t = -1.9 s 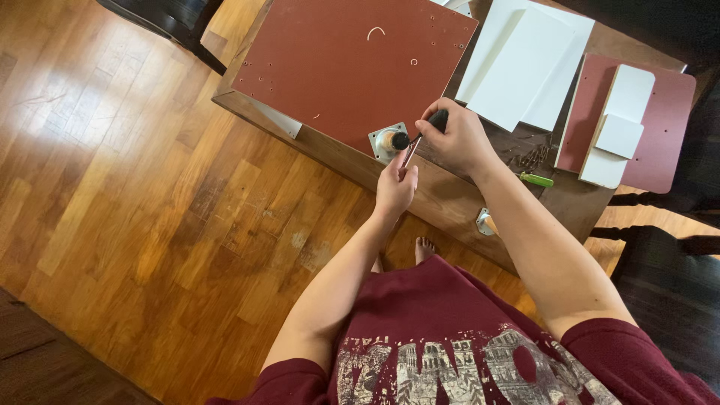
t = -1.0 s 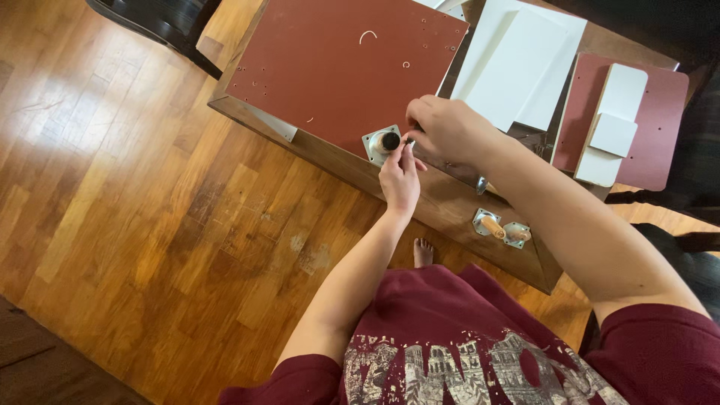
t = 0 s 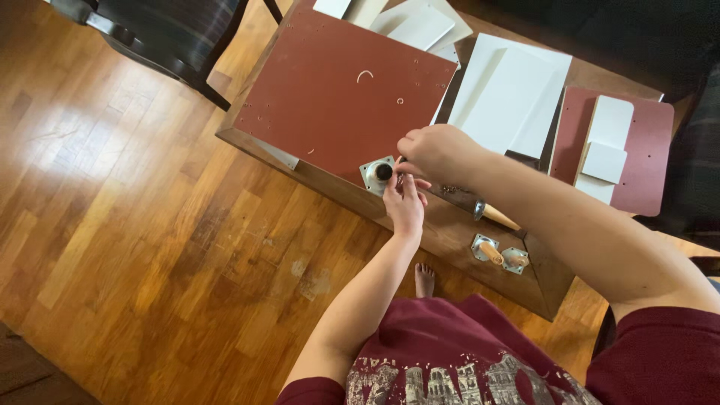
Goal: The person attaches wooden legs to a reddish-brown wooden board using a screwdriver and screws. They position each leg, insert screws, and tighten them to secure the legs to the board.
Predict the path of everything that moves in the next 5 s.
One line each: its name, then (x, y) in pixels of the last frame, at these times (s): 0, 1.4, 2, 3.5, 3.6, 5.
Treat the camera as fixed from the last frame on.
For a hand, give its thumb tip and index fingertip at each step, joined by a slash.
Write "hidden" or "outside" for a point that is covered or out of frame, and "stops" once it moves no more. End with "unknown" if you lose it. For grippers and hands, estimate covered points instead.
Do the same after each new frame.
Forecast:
black-handled screwdriver: (401, 166) (405, 184) hidden hidden hidden hidden
left hand: (408, 173)/(407, 158) (416, 189)/(399, 174) (391, 187)/(389, 182) stops
right hand: (400, 169)/(410, 158) (409, 184)/(413, 169) (419, 174)/(423, 170) (414, 174)/(412, 167) (407, 175)/(416, 165) (419, 175)/(423, 169)

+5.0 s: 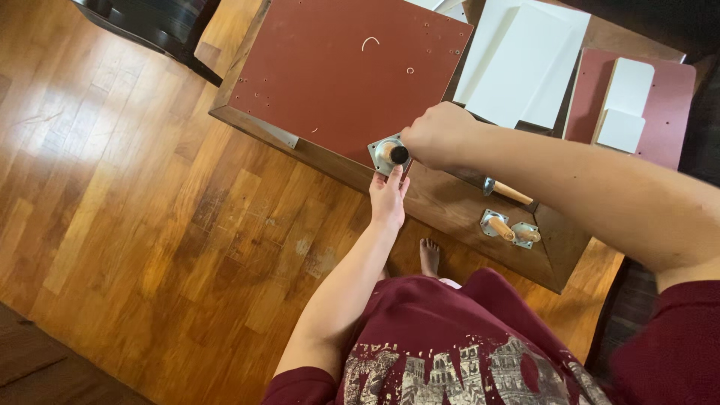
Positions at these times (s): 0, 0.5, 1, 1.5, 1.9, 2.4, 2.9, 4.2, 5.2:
black-handled screwdriver: hidden (428, 120) (508, 176) (494, 204) (508, 201) (492, 181) (450, 185) (448, 183) (435, 180)
wooden leg with metal plate: (391, 153) (405, 162) stops
small dark screw: hidden (402, 178) (432, 182) (452, 185) hidden hidden hidden hidden hidden
left hand: (398, 165)/(395, 161) (395, 181)/(386, 181) (453, 186)/(454, 184) (452, 186)/(451, 185) (454, 178)/(452, 178) (432, 203)/(434, 193) (401, 178)/(400, 175) (397, 175)/(393, 182) (412, 180)/(411, 173)
right hand: (423, 152)/(427, 145) (425, 131)/(429, 114) (513, 165)/(514, 166) (492, 202)/(493, 200) (507, 199)/(507, 197) (489, 187)/(491, 176) (449, 191)/(451, 179) (446, 190)/(448, 178) (435, 186)/(436, 175)

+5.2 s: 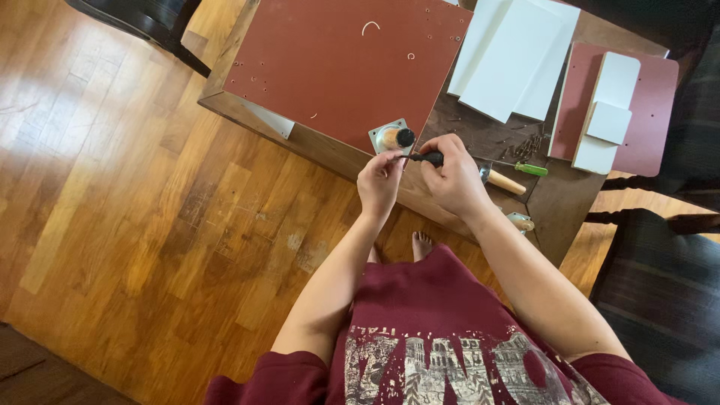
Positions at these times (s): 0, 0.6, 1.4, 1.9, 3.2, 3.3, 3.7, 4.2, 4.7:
black-handled screwdriver: (425, 158) (421, 152) (419, 151) (415, 145) stops
right hand: (425, 164)/(426, 152) (424, 157)/(423, 142) (422, 159)/(421, 145) (408, 151)/(422, 138) (412, 154)/(423, 136) (403, 152)/(425, 141) (408, 152)/(423, 143) (407, 155)/(424, 142) (410, 159)/(424, 144)

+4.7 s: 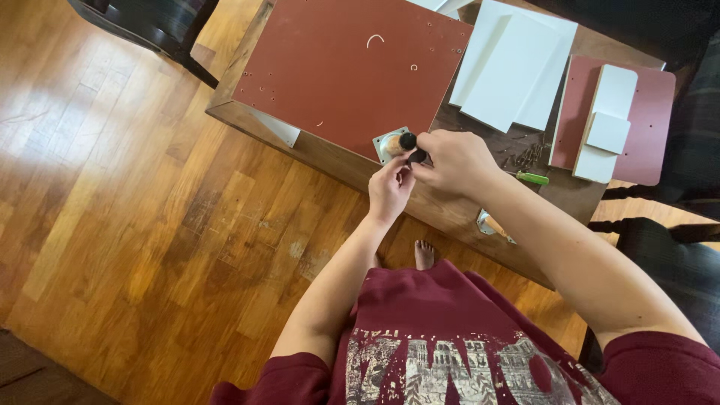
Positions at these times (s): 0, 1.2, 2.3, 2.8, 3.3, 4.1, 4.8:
right hand: (414, 166)/(427, 153) (416, 158)/(423, 146) (415, 164)/(422, 147) (414, 159)/(430, 151) (406, 163)/(430, 162) (429, 173)/(428, 171) (440, 170)/(441, 166)

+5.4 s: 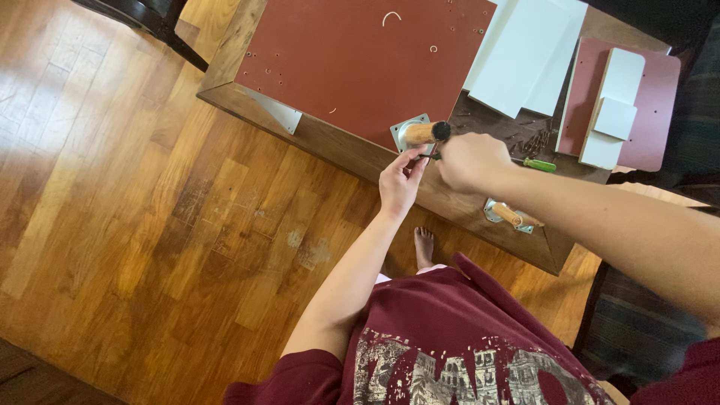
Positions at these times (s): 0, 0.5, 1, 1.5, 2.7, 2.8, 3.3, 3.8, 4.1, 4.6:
black-handled screwdriver: (433, 156) (453, 146) (485, 195) (491, 215) (411, 111) (410, 114) (412, 123) (412, 123) (412, 125) (416, 121)
small dark screw: (422, 155) (434, 166) (442, 173) (448, 179) hidden hidden hidden hidden hidden hidden
left hand: (426, 162)/(424, 148) (426, 163)/(420, 149) (450, 178)/(449, 173) (448, 181)/(447, 177) (376, 147)/(372, 132) (377, 147)/(378, 130) (387, 149)/(385, 125) (388, 150)/(388, 120) (382, 150)/(385, 124) (384, 150)/(384, 145)
right hand: (441, 168)/(454, 166) (464, 159)/(471, 154) (489, 190)/(485, 188) (494, 218)/(488, 211) (416, 114)/(413, 94) (417, 119)/(413, 100) (419, 129)/(411, 109) (421, 129)/(409, 113) (420, 131)/(409, 115) (423, 124)/(412, 108)

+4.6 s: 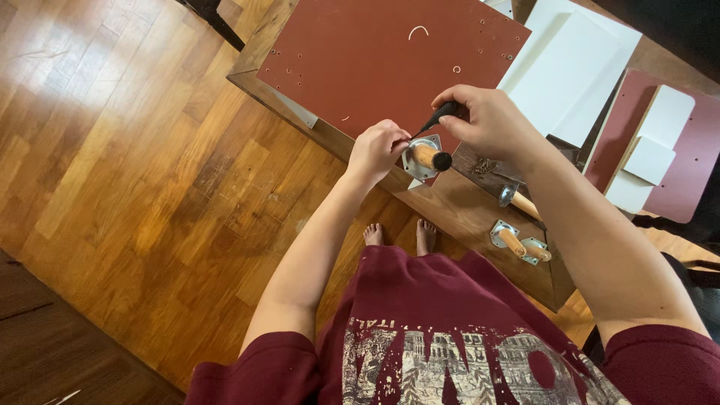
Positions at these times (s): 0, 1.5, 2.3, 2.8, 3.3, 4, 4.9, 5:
black-handled screwdriver: (440, 116) (431, 123) (413, 129) (414, 141) hidden hidden hidden hidden
left hand: (405, 144)/(406, 139) (404, 148)/(403, 127) (413, 143)/(409, 137) (419, 149)/(421, 140) (415, 149)/(417, 144) stops
right hand: (446, 120)/(438, 103) (435, 129)/(428, 115) (412, 146)/(421, 125) (414, 151)/(421, 131) (421, 144)/(420, 131) (410, 146)/(429, 132) (436, 144)/(442, 141) (425, 144)/(422, 136)

